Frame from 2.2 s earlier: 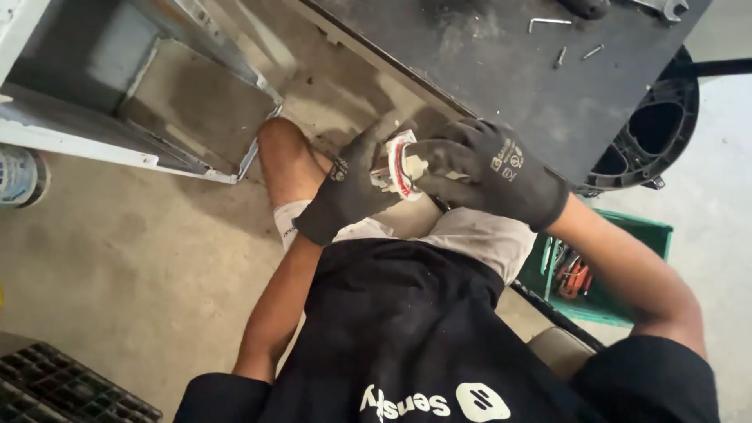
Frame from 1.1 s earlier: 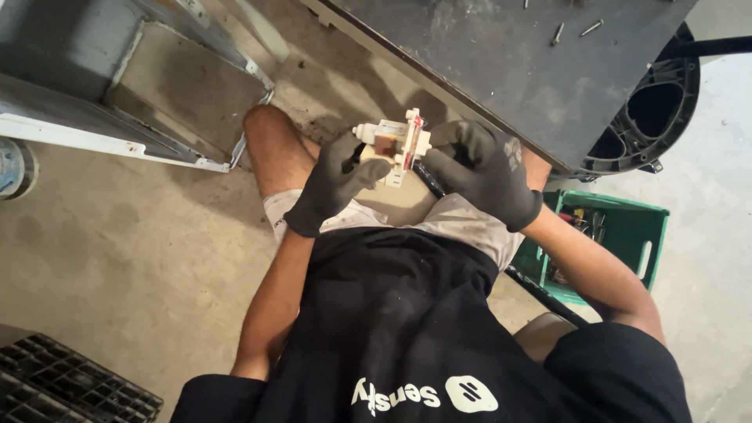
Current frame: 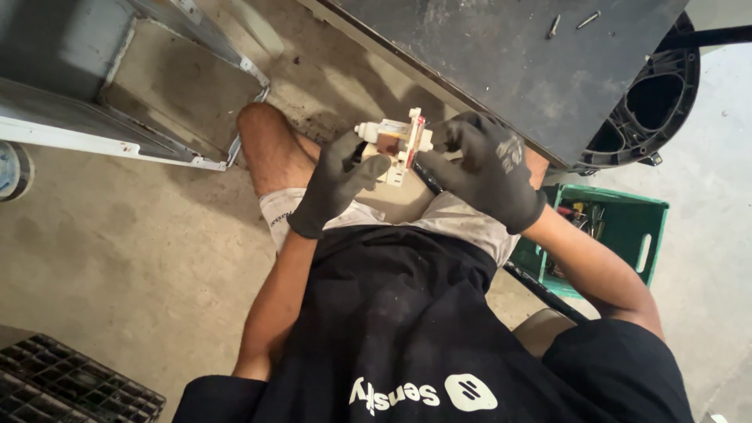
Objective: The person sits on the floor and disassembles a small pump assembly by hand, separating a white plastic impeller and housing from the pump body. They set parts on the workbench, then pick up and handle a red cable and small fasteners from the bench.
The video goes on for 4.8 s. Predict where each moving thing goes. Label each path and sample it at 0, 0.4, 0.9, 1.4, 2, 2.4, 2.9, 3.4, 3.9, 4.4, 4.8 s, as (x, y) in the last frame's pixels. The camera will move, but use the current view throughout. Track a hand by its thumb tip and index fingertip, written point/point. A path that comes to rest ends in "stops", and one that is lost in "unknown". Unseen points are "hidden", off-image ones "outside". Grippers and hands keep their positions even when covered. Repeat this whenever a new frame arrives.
small red and black seal ring: (417, 143) (410, 135) (416, 139) (418, 139) (414, 135) (417, 134) (411, 132) (410, 133) (411, 134) (409, 147) (415, 160)
left hand: (388, 159)/(382, 153) (378, 158)/(379, 144) (386, 156)/(379, 152) (388, 158)/(381, 155) (382, 150)/(380, 150) (380, 144)/(381, 147) (374, 143)/(377, 148) (372, 145)/(374, 149) (373, 142)/(376, 146) (368, 153)/(369, 147) (374, 169)/(379, 131)
right hand: (420, 159)/(438, 149) (415, 166)/(427, 139) (433, 125)/(435, 158) (434, 124)/(454, 163) (418, 155)/(433, 124) (421, 135)/(430, 151) (434, 125)/(451, 164) (426, 138)/(440, 143) (416, 153)/(430, 135) (423, 151)/(432, 128) (433, 159)/(431, 132)

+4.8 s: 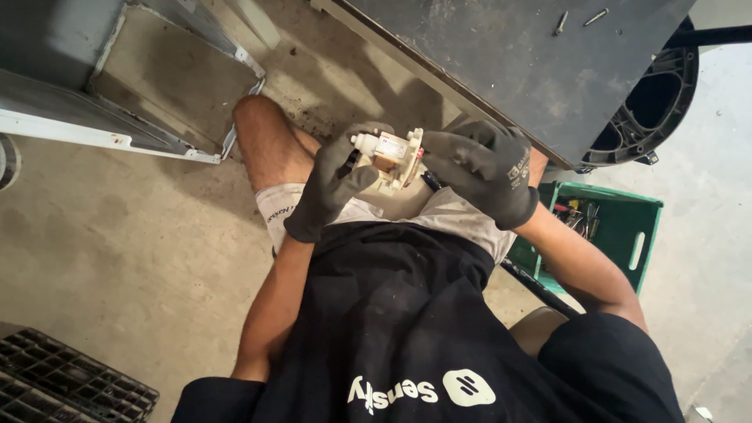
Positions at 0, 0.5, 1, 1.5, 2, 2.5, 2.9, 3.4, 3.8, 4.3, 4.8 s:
white plastic pump assembly: (392, 156) (376, 135) (330, 108) (346, 123) (399, 154) (438, 157) (433, 158) (431, 158) (436, 151) (430, 150) (443, 138)
small red and black seal ring: (417, 161) (404, 149) (489, 91) (554, 27) stops
large red and black seal ring: hidden (381, 130) (329, 102) (347, 120) (399, 149) (437, 153) (438, 155) (426, 160) (427, 152) (392, 153) (362, 102)
left hand: (375, 169)/(381, 131) (349, 136)/(359, 128) (301, 126)/(317, 104) (316, 142)/(323, 119) (349, 140)/(369, 134) (389, 153)/(393, 111) (442, 187)/(420, 128) (435, 174)/(411, 137) (426, 170)/(418, 164) (388, 150)/(389, 137) (344, 103)/(327, 121)
right hand: (435, 160)/(433, 133) (424, 176)/(422, 159) (508, 94)/(506, 99) (567, 60)/(567, 47) (381, 242)/(407, 134) (411, 185)/(452, 110) (424, 200)/(433, 138) (417, 191)/(429, 129) (409, 183)/(452, 128) (408, 174)/(439, 120) (425, 177)/(448, 113)

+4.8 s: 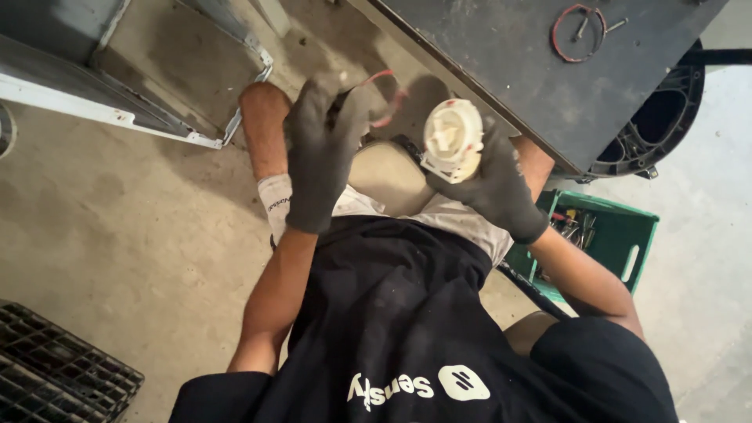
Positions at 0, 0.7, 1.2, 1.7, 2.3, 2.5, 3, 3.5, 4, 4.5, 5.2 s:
white plastic pump assembly: (452, 140) (450, 158) (452, 158) (454, 166) (460, 153) (456, 153) (527, 108) (538, 81) (532, 80) (520, 90) (516, 76)
large red and black seal ring: (378, 99) outside stops
left hand: (358, 99)/(340, 117) (424, 147)/(419, 113) (476, 189)/(454, 111) (462, 193)/(440, 134) (435, 173)/(419, 154) (438, 178)/(423, 168) (443, 97)/(438, 104) (474, 104)/(471, 69) (483, 93)/(491, 79) (447, 81)/(470, 60) (519, 114)/(516, 107)
right hand: (432, 178)/(459, 115) (439, 194)/(448, 140) (432, 201)/(446, 131) (430, 178)/(444, 153) (444, 142)/(439, 154) (455, 195)/(443, 162) (487, 151)/(535, 73) (497, 143)/(537, 66) (492, 139)/(541, 54) (487, 146)/(530, 63) (481, 138)/(523, 59)

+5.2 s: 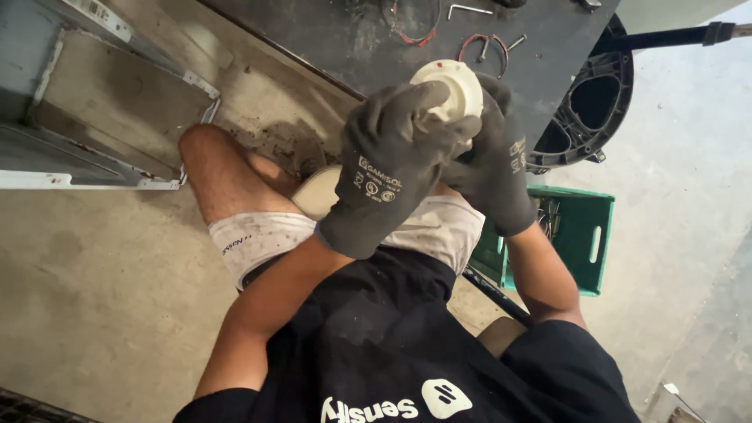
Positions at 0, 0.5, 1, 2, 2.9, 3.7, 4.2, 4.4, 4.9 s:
white plastic pump assembly: (449, 96) (442, 120) (423, 127) (427, 121) (419, 121) (417, 107) stops
left hand: (457, 132)/(452, 127) (464, 143)/(450, 75) (404, 72)/(419, 75) (400, 103)/(401, 83) (376, 110)/(374, 90) (375, 116)/(375, 86) (375, 109)/(375, 82) (383, 96)/(375, 76) (388, 149)/(400, 119)
right hand: (424, 158)/(453, 80) (426, 164)/(435, 88) (405, 173)/(427, 87) (417, 154)/(435, 96) (414, 155)/(411, 115) (425, 142)/(429, 89) stops

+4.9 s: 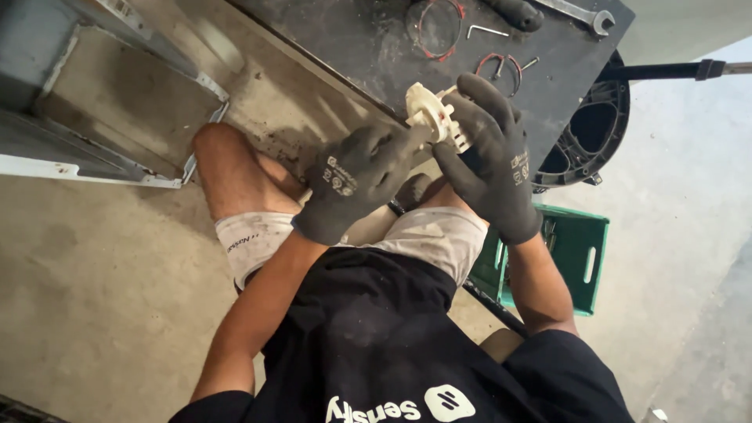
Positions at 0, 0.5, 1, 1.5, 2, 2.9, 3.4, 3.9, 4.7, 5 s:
left hand: (400, 158)/(414, 130) (397, 150)/(399, 112) (412, 163)/(412, 137) (419, 158)/(429, 126) (418, 148)/(416, 118) (392, 122)/(381, 156) (406, 127)/(387, 133) (393, 123)/(387, 130) (419, 144)/(412, 107) (401, 133)/(383, 146)

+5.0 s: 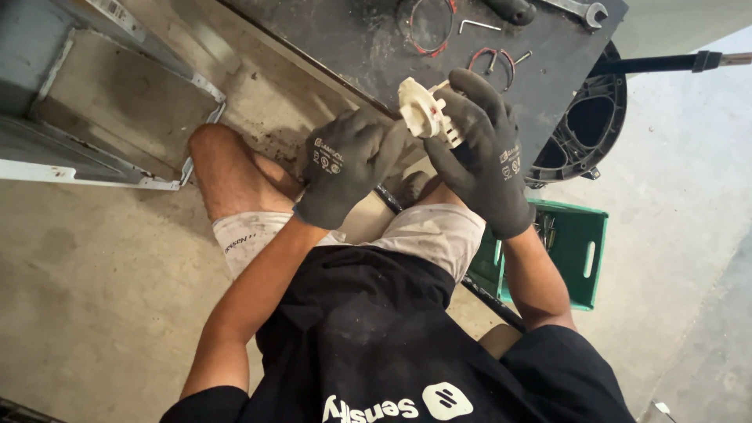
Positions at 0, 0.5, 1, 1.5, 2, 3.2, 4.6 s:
left hand: (395, 131)/(377, 145) (391, 141)/(385, 138) (392, 131)/(391, 129) (416, 140)/(409, 120) (406, 131)/(390, 120) (395, 125)/(380, 144) (398, 126)/(398, 109)

